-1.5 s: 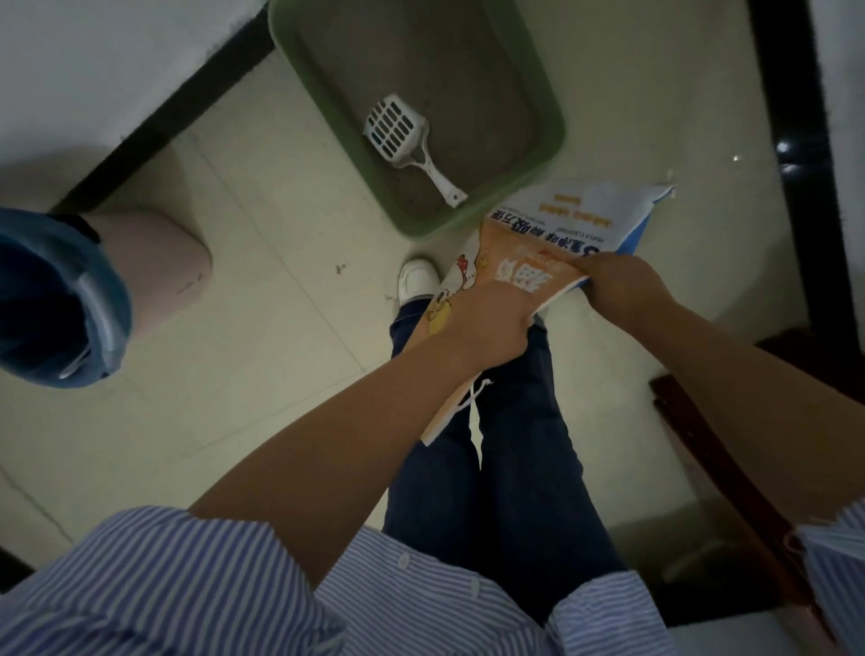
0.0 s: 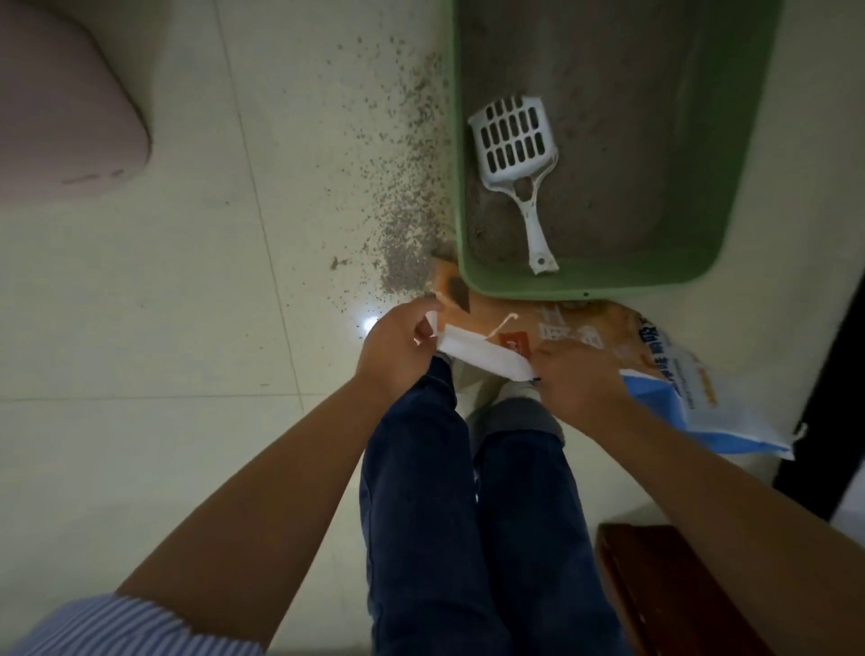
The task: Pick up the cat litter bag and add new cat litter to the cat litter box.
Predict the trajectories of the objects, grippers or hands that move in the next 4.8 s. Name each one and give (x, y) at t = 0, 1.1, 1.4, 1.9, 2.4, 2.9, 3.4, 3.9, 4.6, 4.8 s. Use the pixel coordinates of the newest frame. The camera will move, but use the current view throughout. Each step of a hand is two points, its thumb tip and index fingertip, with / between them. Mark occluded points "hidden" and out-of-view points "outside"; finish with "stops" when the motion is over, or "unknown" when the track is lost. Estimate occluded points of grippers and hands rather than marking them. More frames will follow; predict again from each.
orange, white and blue cat litter bag: (595, 345) (790, 549) outside (797, 527) (674, 609) outside hidden hidden outside outside
left hand: (419, 339)/(437, 309) (602, 526)/(601, 502) (731, 606)/(682, 576) (617, 473)/(586, 453) (531, 561)/(532, 535) outside outside outside outside outside
right hand: (535, 361)/(520, 343) outside/(851, 563) outside (829, 545)/(802, 490) (788, 608)/(744, 563) outside outside outside outside outside

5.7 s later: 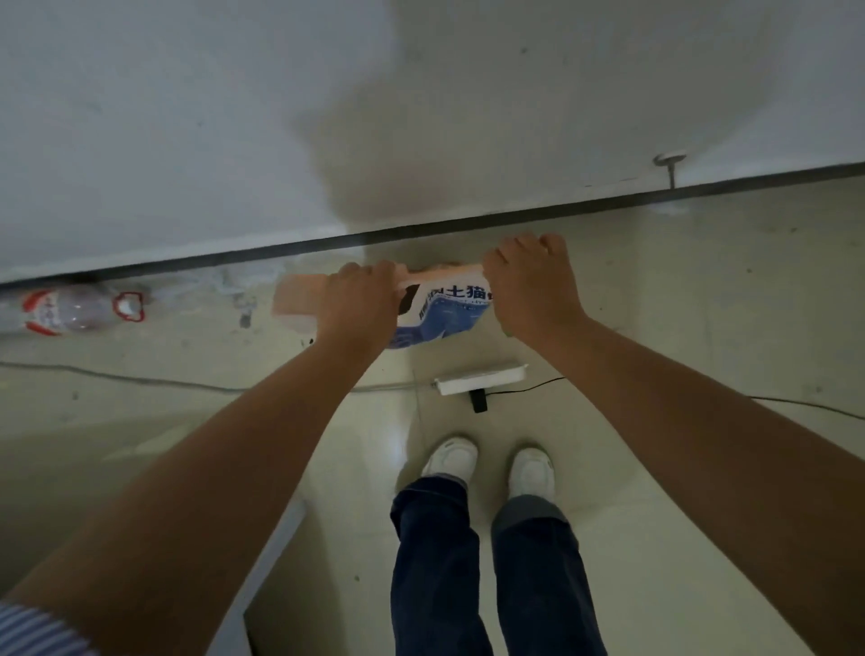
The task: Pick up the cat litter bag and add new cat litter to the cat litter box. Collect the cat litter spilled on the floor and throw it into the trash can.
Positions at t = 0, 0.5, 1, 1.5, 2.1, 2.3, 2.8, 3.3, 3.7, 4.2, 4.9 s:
orange, white and blue cat litter bag: (419, 300) (408, 267) (688, 488) (688, 488) hidden hidden hidden hidden hidden hidden hidden
left hand: (396, 283)/(381, 270) (439, 317)/(459, 262) outside outside outside outside outside outside outside outside outside
right hand: (510, 300)/(501, 278) (532, 324)/(540, 256) outside outside outside outside outside outside outside outside outside

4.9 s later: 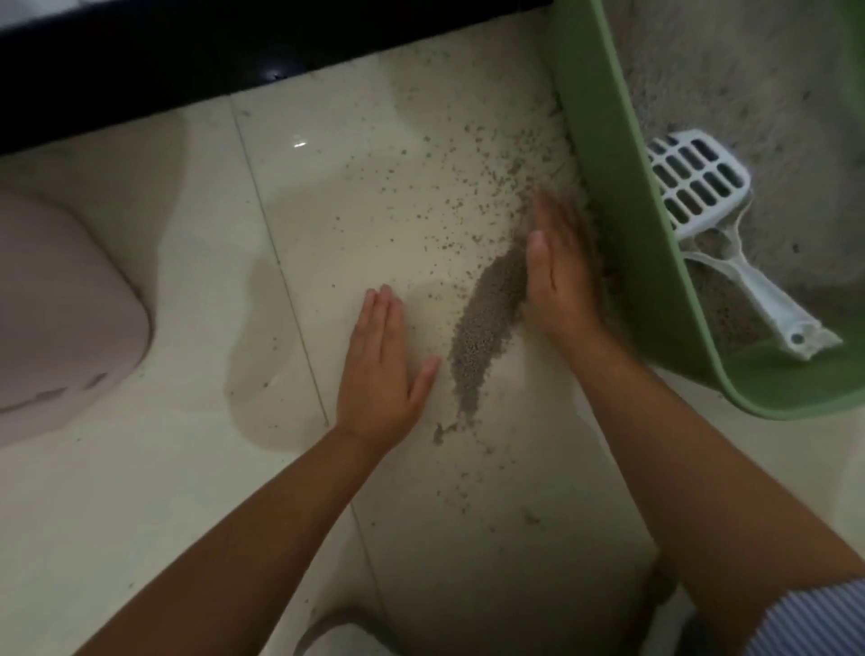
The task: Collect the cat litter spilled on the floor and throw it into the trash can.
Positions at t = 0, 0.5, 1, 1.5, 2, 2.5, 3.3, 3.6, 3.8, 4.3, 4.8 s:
pile of grey cat litter granules: (487, 318) (486, 334) (511, 324) (487, 323) (457, 356) (457, 356) (457, 356) (457, 356) (458, 332) (456, 273) (456, 273)
left hand: (436, 335)/(383, 293) (494, 351)/(425, 312) (529, 345)/(528, 322) (513, 355)/(499, 351) (345, 233)/(318, 286) unknown
right hand: (532, 225)/(535, 190) (537, 304)/(526, 272) (582, 323)/(588, 291) (589, 381)/(582, 322) (455, 313)/(459, 284) outside (160, 98)/(193, 53) (421, 312)/(455, 218) (430, 352)/(475, 292) (436, 142)/(461, 90) (417, 139)/(429, 93)

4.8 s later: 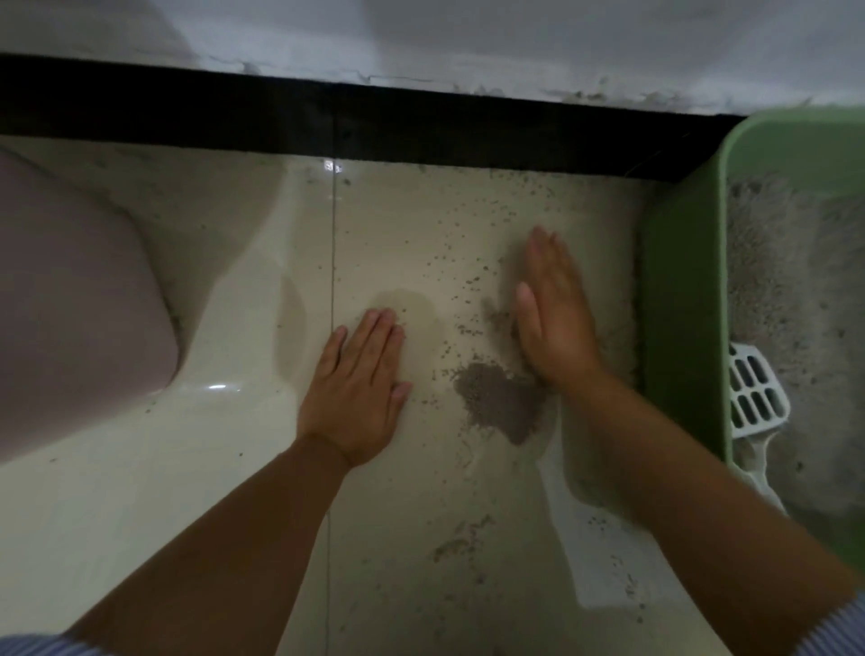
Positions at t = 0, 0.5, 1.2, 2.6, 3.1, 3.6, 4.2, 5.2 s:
pile of grey cat litter granules: (500, 398) (488, 387) (486, 385) (494, 364) (346, 426) (374, 441) (361, 471) (481, 430)
left hand: (407, 357)/(377, 321) (409, 359)/(380, 324) (449, 392)/(395, 310) (492, 384)/(482, 381) (363, 368)/(358, 425) (390, 398)/(388, 431) (378, 427)/(375, 458) unknown
right hand: (512, 279)/(528, 229) (476, 380)/(497, 312) (533, 374)/(542, 310) (567, 505)/(561, 480) (402, 440)/(434, 336) (453, 375)/(450, 373) (418, 384)/(444, 382) unknown

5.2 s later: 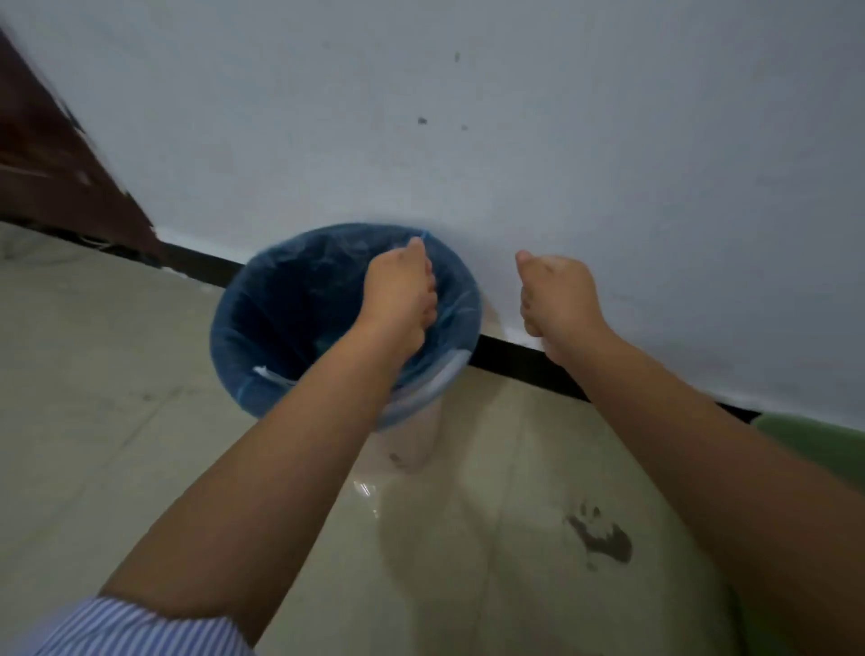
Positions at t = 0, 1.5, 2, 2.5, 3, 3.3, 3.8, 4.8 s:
pile of grey cat litter granules: (603, 538) (603, 538) (586, 519) (587, 530) (585, 538) (584, 529) (607, 556) (600, 536)
left hand: (414, 243)/(421, 268) (567, 489)/(549, 443) (559, 493)/(546, 455) (542, 495)/(528, 469) (546, 491)/(529, 469) (557, 493)/(537, 461) (641, 567)/(618, 512) (600, 545)/(608, 545)
right hand: (519, 252)/(538, 288) (643, 538)/(657, 513) (586, 530)/(601, 506) (612, 504)/(629, 493) (592, 447)/(596, 426) (598, 524)/(598, 503) (688, 634)/(695, 600) (656, 620)/(668, 591)

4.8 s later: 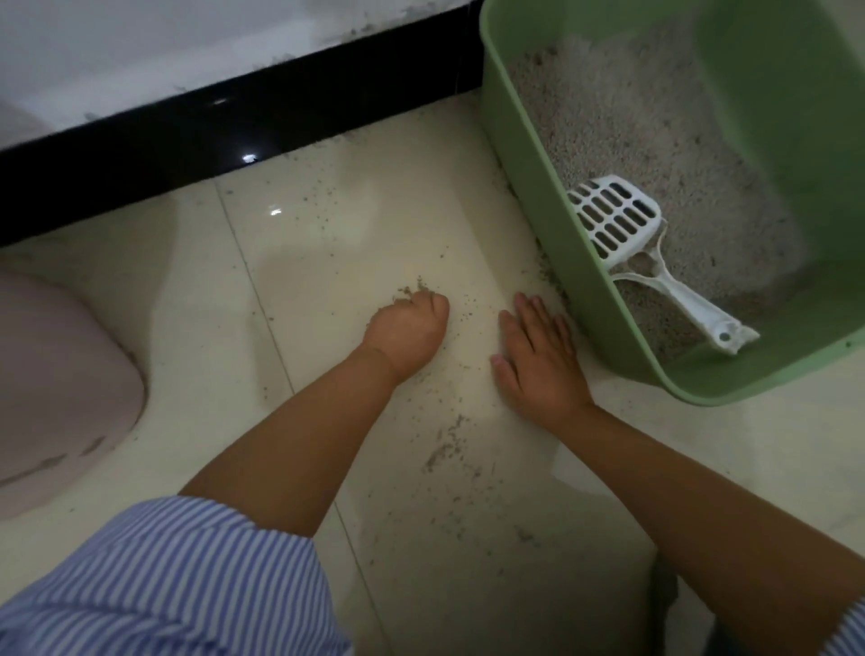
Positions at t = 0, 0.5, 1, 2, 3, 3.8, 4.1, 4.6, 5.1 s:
pile of grey cat litter granules: (416, 300) (320, 383) (311, 404) (404, 326) (404, 326) (404, 326) (404, 326) (436, 305) (419, 327)
left hand: (414, 317)/(423, 308) (336, 363)/(329, 375) (307, 387)/(304, 397) unknown
right hand: (494, 351)/(498, 303) (378, 339)/(401, 277) (418, 360)/(399, 359) outside (42, 39)/(47, 18) (310, 204)/(297, 161) (342, 283)/(313, 249) (490, 257)/(492, 228) (473, 295)/(469, 253)

